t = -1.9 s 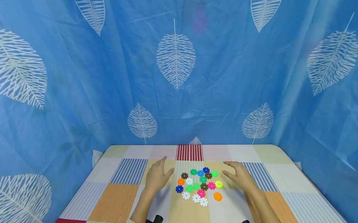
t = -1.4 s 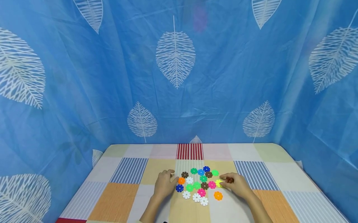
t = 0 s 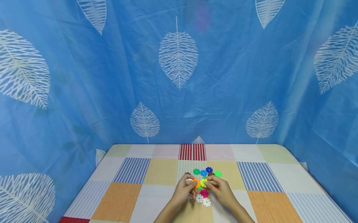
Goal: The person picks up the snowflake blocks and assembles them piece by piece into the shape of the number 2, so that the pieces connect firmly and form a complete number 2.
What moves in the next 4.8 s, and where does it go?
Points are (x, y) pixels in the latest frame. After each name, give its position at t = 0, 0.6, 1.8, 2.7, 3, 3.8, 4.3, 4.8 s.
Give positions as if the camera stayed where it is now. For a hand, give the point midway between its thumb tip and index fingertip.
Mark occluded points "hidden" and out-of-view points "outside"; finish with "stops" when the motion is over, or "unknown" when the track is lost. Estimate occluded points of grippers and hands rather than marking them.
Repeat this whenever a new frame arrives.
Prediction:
orange snowflake block: (196, 183) (197, 184) (170, 167) (177, 172) (188, 176) (190, 184) (190, 185) (187, 190)
yellow snowflake block: (204, 183) (202, 184) (172, 162) (179, 167) (190, 172) (195, 182) (195, 183) (192, 186)
dark blue snowflake block: (183, 190) (183, 190) (183, 190) (201, 181) (206, 181) (201, 181) (200, 183) (197, 183)
light green snowflake block: hidden hidden (192, 188) (209, 184) (215, 182) stops
teal green snowflake block: hidden hidden (205, 179) (227, 176) (230, 177) stops
brown snowflake block: (187, 175) (187, 175) (187, 175) (206, 171) (213, 170) stops
teal green snowflake block: (196, 172) (196, 172) (196, 171) (216, 169) (220, 169) stops
dark blue snowflake block: (209, 170) (209, 170) (209, 170) (214, 164) stops
brown snowflake block: (211, 175) (211, 175) (211, 175) (223, 169) (227, 169) stops
light green snowflake block: (218, 174) (218, 174) (218, 174) (230, 170) (234, 169) stops
pink snowflake block: (215, 186) (215, 186) (215, 186) (238, 185) (242, 185) stops
orange snowflake block: hidden hidden (222, 195) hidden hidden (234, 197) stops
left hand: (198, 181) (199, 182) (169, 164) (176, 169) (187, 172) (195, 181) stops
right hand: (206, 183) (205, 186) (189, 188) (203, 175) (206, 181) (203, 179) (201, 183) (205, 178)

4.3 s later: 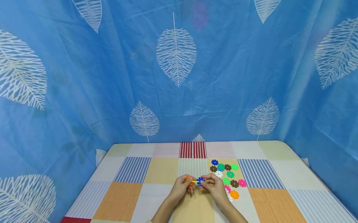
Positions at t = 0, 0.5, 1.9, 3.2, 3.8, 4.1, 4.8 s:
orange snowflake block: (191, 183) (187, 188) (189, 191) stops
dark blue snowflake block: (201, 181) (198, 181) (195, 180) (194, 180) (192, 182) stops
light green snowflake block: (216, 180) (216, 180) (216, 180) (216, 180) (210, 178) (203, 181) (203, 179)
right hand: (202, 181) (206, 177) (204, 181) (217, 176) (211, 177) (206, 179) (206, 178)

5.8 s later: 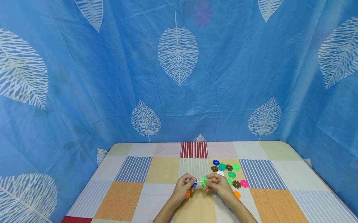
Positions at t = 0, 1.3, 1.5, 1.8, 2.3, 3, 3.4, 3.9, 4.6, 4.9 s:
orange snowflake block: (189, 194) (192, 199) (194, 202) (194, 206) (193, 206) (190, 208) (193, 206) (196, 207) (190, 206) (191, 205)
yellow snowflake block: hidden (190, 193) (191, 195) (192, 198) (192, 198) (189, 199) (191, 198) (194, 200) (189, 198) (189, 197)
dark blue snowflake block: (194, 185) (190, 185) (191, 187) (192, 191) (193, 191) (191, 193) (192, 191) (192, 193) (190, 190) (190, 190)
light green snowflake block: (205, 182) (195, 175) (195, 177) (197, 180) (198, 181) (198, 184) (197, 181) stops
teal green snowflake block: (232, 175) (231, 174) (231, 174) (207, 176) (203, 179) (202, 182) (202, 178) stops
white snowflake block: (221, 173) (221, 173) (221, 173) (221, 173) (221, 173) (221, 173) (221, 173) (220, 173) (207, 176) (206, 177)
right hand: (206, 181) (234, 175) (231, 174) (210, 176) (205, 180) (203, 183) (210, 172) (219, 176) (209, 176) (207, 177)

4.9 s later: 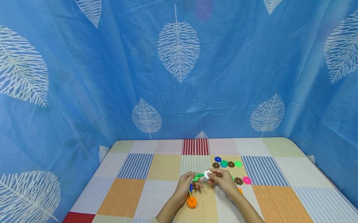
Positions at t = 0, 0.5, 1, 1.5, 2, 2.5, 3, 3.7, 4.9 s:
orange snowflake block: (192, 203) (190, 203) (191, 203) (210, 195) (205, 208) (202, 209) stops
yellow snowflake block: (190, 195) (189, 196) (190, 196) (204, 195) (199, 204) stops
dark blue snowflake block: (191, 187) (190, 189) (191, 189) (197, 193) (194, 199) stops
light green snowflake block: (196, 178) (196, 180) (196, 180) (191, 181) (194, 185) stops
teal green snowflake block: (200, 175) (200, 177) (200, 177) (192, 175) (196, 179) stops
white snowflake block: (208, 174) (206, 177) (205, 176) (193, 169) (199, 175) stops
brown snowflake block: (216, 165) (216, 165) (216, 165) (213, 171) (216, 174) (205, 175) stops
teal green snowflake block: (224, 164) (224, 164) (224, 164) (224, 164) (224, 164) (224, 164) (224, 164) (224, 164) (210, 174)
left hand: (200, 176) (201, 177) (200, 176) (193, 175) (199, 177) stops

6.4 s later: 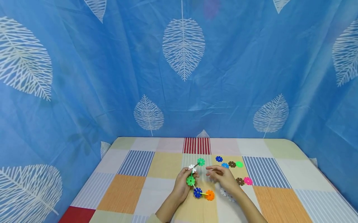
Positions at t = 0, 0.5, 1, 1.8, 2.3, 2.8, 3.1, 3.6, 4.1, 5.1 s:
orange snowflake block: (210, 195) (211, 190) (211, 192) (212, 202) (212, 206) stops
yellow snowflake block: (204, 195) (206, 192) (206, 194) (205, 202) (205, 206) stops
dark blue snowflake block: (197, 193) (200, 193) (200, 195) (199, 201) (199, 206) stops
white snowflake block: (194, 187) (195, 189) (194, 191) (194, 197) (194, 200) stops
light green snowflake block: (191, 181) (191, 185) (190, 186) (190, 191) (189, 195) stops
teal green snowflake block: (191, 175) (190, 178) (189, 180) (190, 185) (190, 188) stops
white snowflake block: (192, 168) (190, 171) (189, 174) (191, 179) (192, 182) stops
brown snowflake block: (196, 165) (192, 167) (191, 169) (194, 173) hidden hidden hidden hidden hidden hidden
teal green snowflake block: (201, 162) (196, 162) (195, 164) (198, 169) (199, 172) stops
light blue snowflake block: (225, 165) (225, 165) (225, 165) (221, 174) (207, 173) (206, 174) stops
dark blue snowflake block: (219, 159) (219, 159) (219, 159) (219, 159) (219, 159) (219, 159) (219, 159) (219, 159) (220, 160) (211, 176)
left hand: (193, 171) (193, 171) (193, 165) (197, 171) (200, 175) stops
right hand: (209, 172) (210, 191) (210, 189) (221, 175) (209, 175) (207, 177) (206, 178) (217, 160) (218, 161) (212, 173)

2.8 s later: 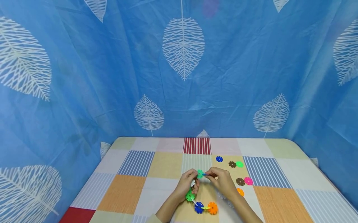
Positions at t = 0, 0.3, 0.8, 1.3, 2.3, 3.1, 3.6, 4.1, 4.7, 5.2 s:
dark blue snowflake block: (219, 159) (219, 159) (220, 160) (220, 160) (211, 176) (209, 175) (208, 176) (209, 175) (209, 177) (208, 178)
brown snowflake block: (232, 164) (232, 164) (232, 164) (232, 164) (232, 164) (232, 164) (232, 164) (232, 164) (228, 170) (221, 175)
right hand: (207, 177) (206, 178) (217, 160) (218, 161) (212, 173) (211, 174) (210, 175) (234, 164) (229, 171) (222, 175)

